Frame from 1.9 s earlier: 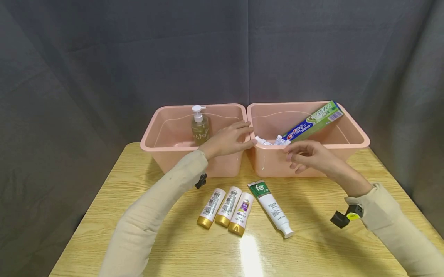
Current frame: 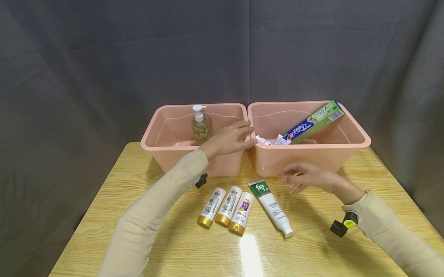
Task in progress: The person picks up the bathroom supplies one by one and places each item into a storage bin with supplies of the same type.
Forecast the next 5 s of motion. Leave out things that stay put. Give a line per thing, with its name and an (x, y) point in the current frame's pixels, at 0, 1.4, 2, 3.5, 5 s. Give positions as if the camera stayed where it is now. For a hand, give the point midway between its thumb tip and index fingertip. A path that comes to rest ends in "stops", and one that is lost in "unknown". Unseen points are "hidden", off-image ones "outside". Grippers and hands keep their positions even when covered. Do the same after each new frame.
right hand: (280, 176) (274, 187) (273, 192) (270, 200) (269, 202)

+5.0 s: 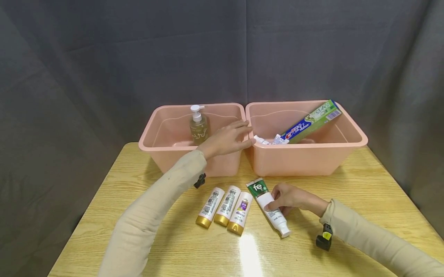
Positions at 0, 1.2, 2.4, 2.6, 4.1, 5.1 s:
green and white toothpaste tube: (269, 206) (271, 205) (273, 200) (273, 199) (276, 193) (277, 185)
right hand: (267, 201) (267, 200) (270, 196) (270, 196) (272, 189) (274, 182)

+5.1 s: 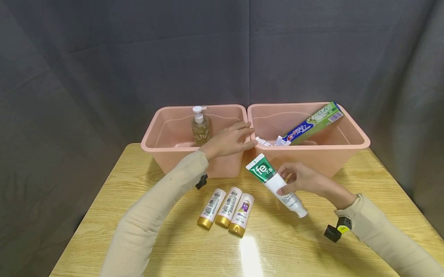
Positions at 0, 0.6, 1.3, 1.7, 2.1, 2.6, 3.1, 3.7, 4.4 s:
green and white toothpaste tube: (278, 186) (277, 181) (276, 176) (277, 171) (277, 164) (278, 158) (280, 152) (282, 146) (285, 135)
right hand: (275, 183) (275, 179) (275, 174) (275, 169) (277, 163) (278, 157) (279, 151) (282, 146) (284, 135)

